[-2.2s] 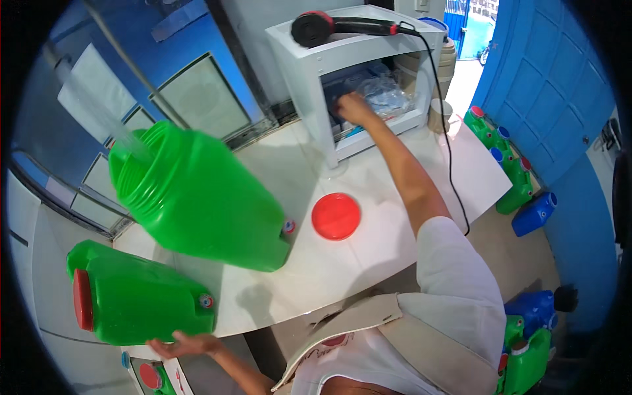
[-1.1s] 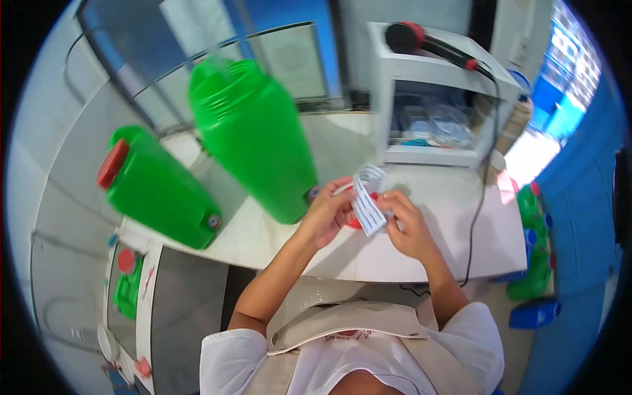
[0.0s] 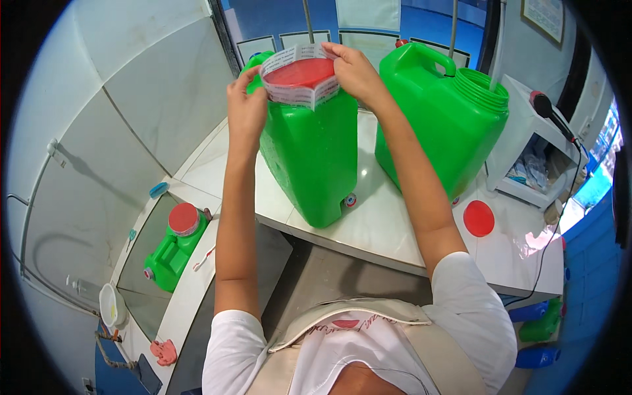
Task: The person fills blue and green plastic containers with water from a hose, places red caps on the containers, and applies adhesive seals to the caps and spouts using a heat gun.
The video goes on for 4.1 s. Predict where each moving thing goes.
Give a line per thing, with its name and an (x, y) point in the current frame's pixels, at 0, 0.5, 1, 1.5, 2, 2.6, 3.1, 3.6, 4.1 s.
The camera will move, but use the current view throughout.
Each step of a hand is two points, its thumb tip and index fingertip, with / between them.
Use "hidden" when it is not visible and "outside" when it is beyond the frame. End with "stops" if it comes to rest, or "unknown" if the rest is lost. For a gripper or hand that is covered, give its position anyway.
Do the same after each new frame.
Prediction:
red and black heat gun: (547, 111) (547, 111) (547, 111) (547, 111) (546, 107) (583, 129) (544, 246) (472, 165) (472, 135)
left hand: (257, 89)/(258, 69) (266, 105)/(256, 85) (263, 78)/(273, 78) (261, 63)/(256, 46) (357, 35)/(334, 29) (283, 41)/(273, 51) (263, 37)/(282, 50) (264, 79)/(265, 66) (287, 94)/(266, 68)
right hand: (335, 58)/(323, 44) (319, 47)/(314, 45) (322, 43)/(314, 43) (353, 44)/(344, 39) (557, 116)/(558, 111) (582, 147)/(583, 147) (530, 292)/(519, 266) (466, 212)/(446, 198) (470, 174)/(450, 170)

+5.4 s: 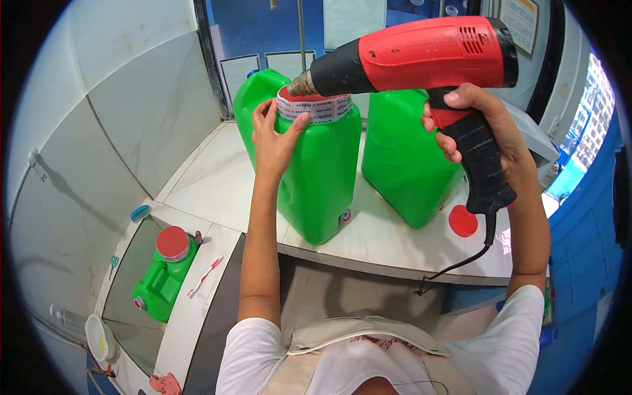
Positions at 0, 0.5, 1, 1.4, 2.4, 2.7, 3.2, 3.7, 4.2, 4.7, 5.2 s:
red and black heat gun: (434, 67) (478, 112) (457, 183) (379, 208) (431, 56) (392, 41) (447, 60) (443, 56) (575, 209) (518, 111) (518, 116)
left hand: (309, 117)/(279, 98) (303, 118)/(278, 102) (260, 116)/(260, 105) (225, 132)/(236, 115) (284, 123)/(281, 107) (283, 126)/(283, 110) (237, 104)/(244, 90) (252, 90)/(260, 84) (325, 63)/(308, 75) (323, 87)/(308, 73) (303, 79)/(302, 78)
right hand: (448, 98)/(437, 114) (496, 145)/(476, 153) (454, 224)/(436, 212) (365, 252)/(365, 234) (440, 73)/(432, 88) (402, 66)/(399, 82) (455, 94)/(441, 108) (447, 82)/(433, 93) (572, 232)/(561, 217) (524, 124)/(525, 119) (521, 119)/(521, 108)

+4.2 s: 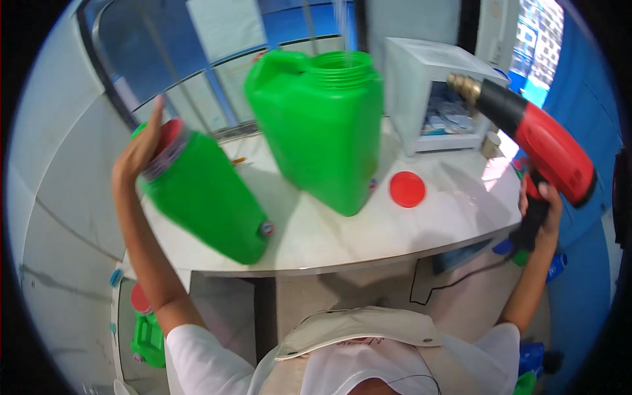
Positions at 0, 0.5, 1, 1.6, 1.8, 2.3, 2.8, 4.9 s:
green plastic container with red cap: (202, 196) (202, 196) (202, 196) (193, 186) (197, 184) (196, 183) (198, 194) (198, 194)
red and black heat gun: (543, 150) (442, 46) (441, 52) stops
left hand: (164, 105)/(170, 115) (175, 127)/(157, 121) (138, 141)/(146, 134) (154, 180)/(167, 175) (157, 193)/(167, 186) (177, 252)/(175, 243) (381, 199)/(378, 182) (455, 117)/(450, 115)
right hand: (544, 185)/(524, 164) (453, 58)/(453, 53) (436, 53)/(434, 40) (173, 237)/(197, 181) (200, 208)/(233, 151) (249, 118)/(248, 115) (424, 154)/(417, 153) (458, 112)/(458, 116)

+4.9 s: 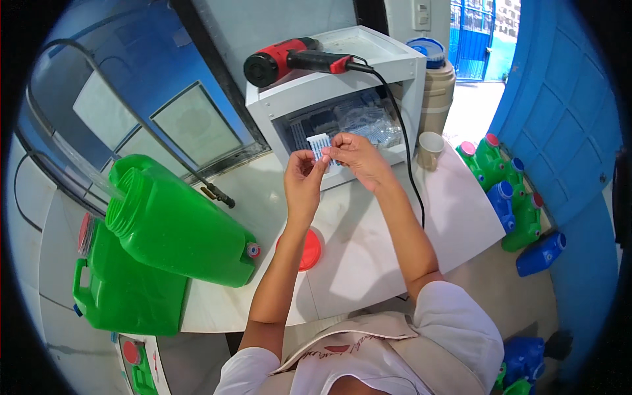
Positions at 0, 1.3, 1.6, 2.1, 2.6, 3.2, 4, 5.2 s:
red and black heat gun: (291, 59) (178, 319) (136, 293) (130, 321) (132, 345) (109, 336) (105, 333) (317, 37)
small printed plastic seal sleeve: (320, 147) (75, 323) (77, 309) (74, 312) (78, 311) stops
left hand: (321, 158)/(318, 155) (76, 323)/(77, 321) (77, 307)/(78, 303) (71, 308)/(73, 305) (78, 305)/(77, 303) (82, 304)/(70, 295) (85, 313)/(73, 304) (129, 295)/(124, 285)
right hand: (327, 147)/(332, 151) (187, 354)/(182, 342) (140, 323)/(139, 315) (133, 346)/(132, 332) (138, 370)/(135, 352) (120, 365)/(119, 352) (116, 363)/(116, 349) (316, 68)/(323, 53)

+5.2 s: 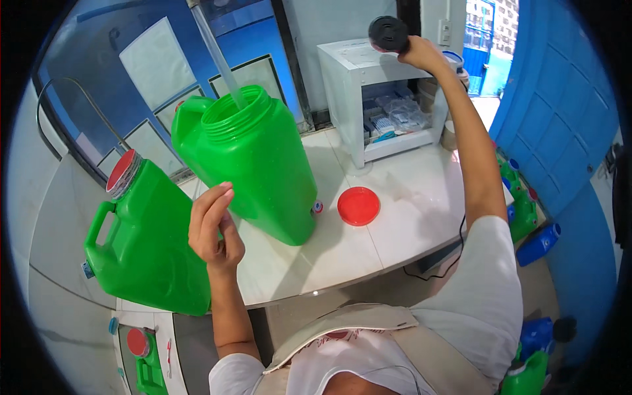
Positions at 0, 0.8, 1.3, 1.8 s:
green plastic container with red cap: (153, 242) (156, 242) (166, 231) (162, 251)
red and black heat gun: (395, 38) (358, 52) stops
left hand: (219, 211)/(226, 189) (98, 228)/(92, 221) (106, 214)/(101, 211) (101, 226)/(99, 222)
right hand: (402, 56)/(403, 48) (237, 225)/(225, 235) (200, 204)/(199, 213) (213, 236)/(208, 240)

